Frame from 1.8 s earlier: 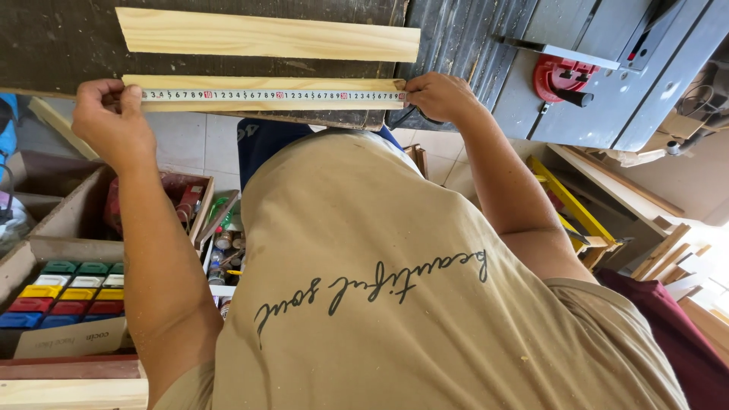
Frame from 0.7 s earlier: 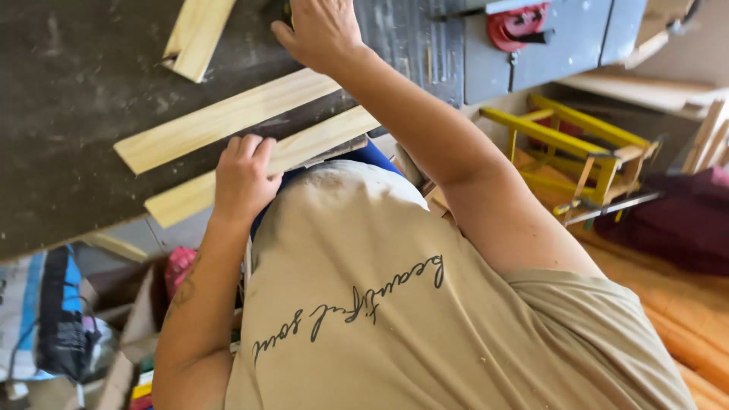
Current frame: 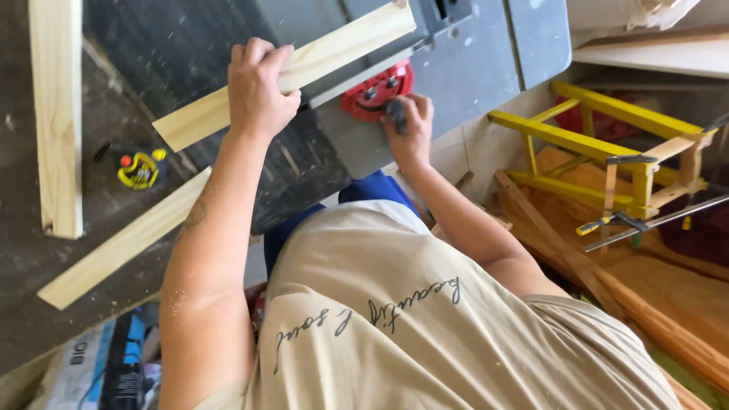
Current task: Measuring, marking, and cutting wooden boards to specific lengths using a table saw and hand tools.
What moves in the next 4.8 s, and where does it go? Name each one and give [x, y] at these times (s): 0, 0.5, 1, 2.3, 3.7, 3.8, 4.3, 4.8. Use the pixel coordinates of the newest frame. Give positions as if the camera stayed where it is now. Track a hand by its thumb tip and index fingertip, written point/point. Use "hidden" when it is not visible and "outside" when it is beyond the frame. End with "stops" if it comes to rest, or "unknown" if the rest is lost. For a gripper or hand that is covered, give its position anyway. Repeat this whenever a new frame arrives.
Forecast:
short pine board with a corner knot: [285, 75] [346, 66] [345, 63] [322, 50] [318, 56] [317, 53] stops
red miter gauge with metal fence: [377, 91] [389, 92] [385, 88] [377, 71] stops
left hand: [280, 83]/[288, 50] [372, 93]/[344, 50] [370, 92]/[359, 42] [365, 56]/[355, 26] [362, 61]/[354, 28] [361, 61]/[355, 29] [362, 59]/[353, 28] [361, 55]/[352, 23]
right hand: [384, 115]/[395, 94] [383, 122]/[392, 97] [385, 116]/[388, 92] [373, 97]/[383, 65] [375, 101]/[381, 70] [374, 102]/[381, 70] [374, 100]/[382, 68] [372, 96]/[381, 64]

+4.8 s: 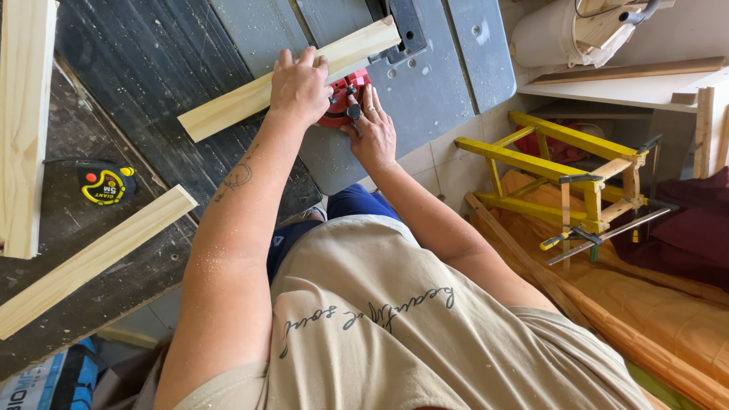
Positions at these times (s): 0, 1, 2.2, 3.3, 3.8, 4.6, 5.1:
short pine board with a corner knot: [289, 79] [284, 70] [279, 62] [276, 106] [148, 229] [116, 291] [116, 281]
red miter gauge with metal fence: [343, 99] [340, 92] [337, 83] [351, 110] [338, 117] [331, 121] [331, 121]
left hand: [330, 84]/[321, 57] [326, 76]/[318, 47] [323, 64]/[314, 37] [264, 107]/[264, 97] [141, 227]/[144, 239] [79, 331]/[22, 332] [71, 326]/[26, 324]
right hand: [342, 122]/[348, 93] [338, 114]/[345, 84] [336, 106]/[341, 77] [356, 142]/[356, 111] [333, 158]/[333, 150] [220, 227]/[214, 208] [220, 230]/[206, 200]

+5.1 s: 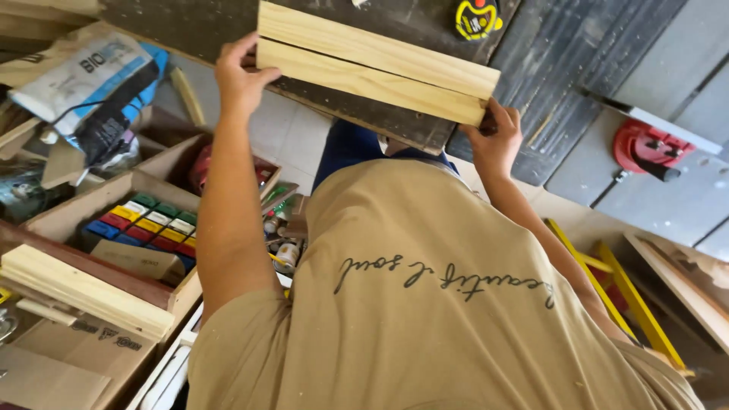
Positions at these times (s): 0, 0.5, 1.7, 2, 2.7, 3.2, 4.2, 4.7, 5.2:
short pine board with a corner knot: [370, 83] [369, 85] [327, 60] [327, 60] hidden hidden [323, 40] outside outside
short plain pine board: [377, 51] [377, 51] [377, 51] [377, 51] [377, 51] [349, 33] [342, 39] outside outside
stack of short pine boards with a chipped end: [360, 2] [360, 2] outside outside [345, 68] [345, 65] [342, 44] outside outside
left hand: [279, 72]/[259, 35] [279, 70]/[262, 33] [292, 66]/[278, 42] [238, 35]/outside [233, 38]/[223, 24] [273, 81]/[265, 21] [282, 39]/[290, 17] outside outside

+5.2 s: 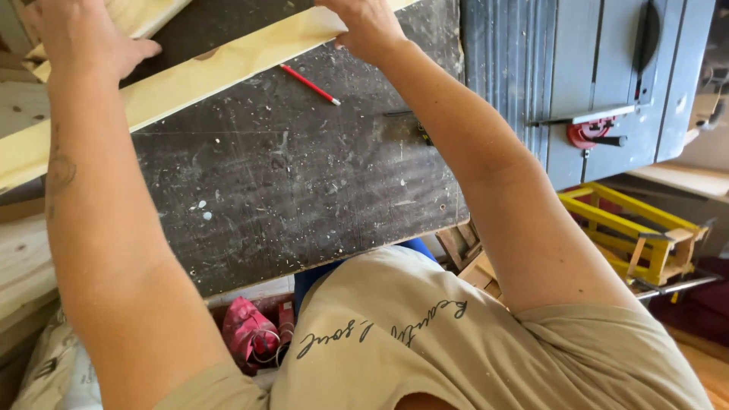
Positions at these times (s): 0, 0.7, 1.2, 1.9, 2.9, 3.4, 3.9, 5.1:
red miter gauge with metal fence: [592, 130] [592, 130] [592, 130] [592, 130] [592, 130] [592, 130] [607, 141] [612, 164]
long pine board: [216, 68] [319, 123] [387, 185] [546, 235] [462, 266] [506, 197] [540, 172] [543, 144]
left hand: [165, 43]/outside [268, 180]/[263, 159] [321, 221]/[330, 214] [600, 283]/[593, 264] [408, 286]/[420, 264] [488, 225]/[499, 210] [545, 187]/[557, 165] [605, 144]/[581, 127]
right hand: [338, 44]/[320, 5] [419, 130]/[417, 96] [486, 203]/[496, 178] [541, 267]/[573, 251] [518, 272]/[519, 262] [587, 183]/[597, 177] [586, 139]/[596, 132] [653, 130]/[674, 110]

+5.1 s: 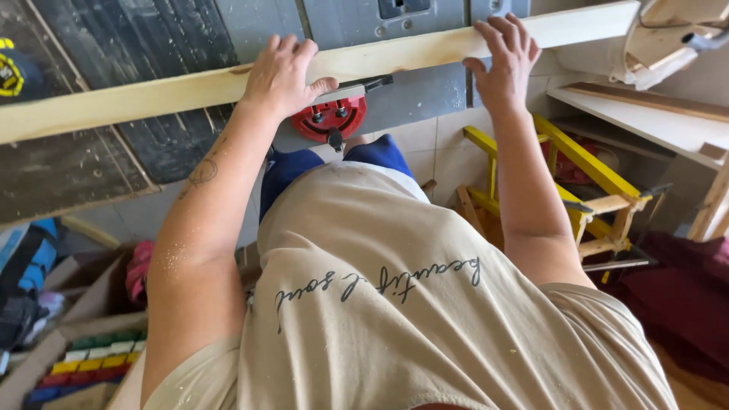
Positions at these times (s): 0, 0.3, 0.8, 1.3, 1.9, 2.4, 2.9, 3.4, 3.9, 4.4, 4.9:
red miter gauge with metal fence: [328, 114] [328, 114] [329, 106] [332, 101] [334, 107] [334, 107] [330, 88] [322, 57] [318, 53] [318, 49] [315, 41]
long pine board: [262, 82] [283, 76] [260, 72] [270, 76] [280, 80] [283, 80] [254, 66] [248, 33] [253, 25] [253, 22] [255, 10]
left hand: [338, 83]/[307, 55] [257, 62]/[230, 50] outside unknown
right hand: [463, 57]/[477, 22] [479, 50]/[486, 18] [359, 137]/[368, 111] [356, 118]/[368, 90] [436, 62]/[456, 13] [422, 79]/[438, 51] [335, 124]/[349, 107] [326, 101]/[339, 78] outside outside outside

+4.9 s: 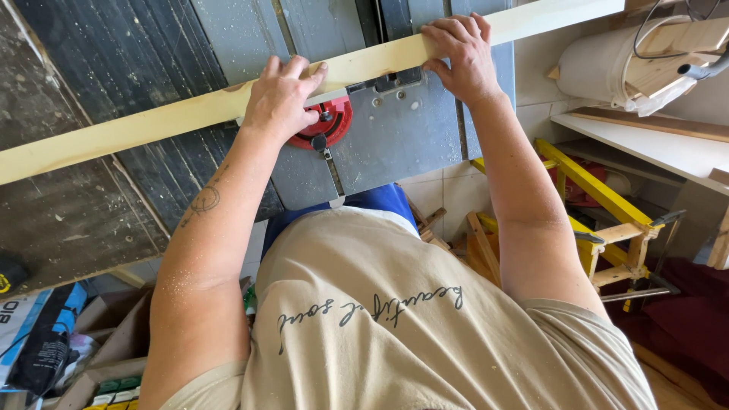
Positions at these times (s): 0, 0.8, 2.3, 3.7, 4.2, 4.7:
red miter gauge with metal fence: [320, 121] [319, 114] [324, 127] [337, 149] [330, 150] [330, 150]
long pine board: [268, 92] [262, 89] [179, 127] [139, 162] [193, 143] [338, 103]
right hand: [416, 58]/[422, 25] [414, 50]/[422, 18] [445, 56]/[441, 22] [332, 174]/[323, 161] [354, 156]/[358, 153] [442, 106]/[455, 75]

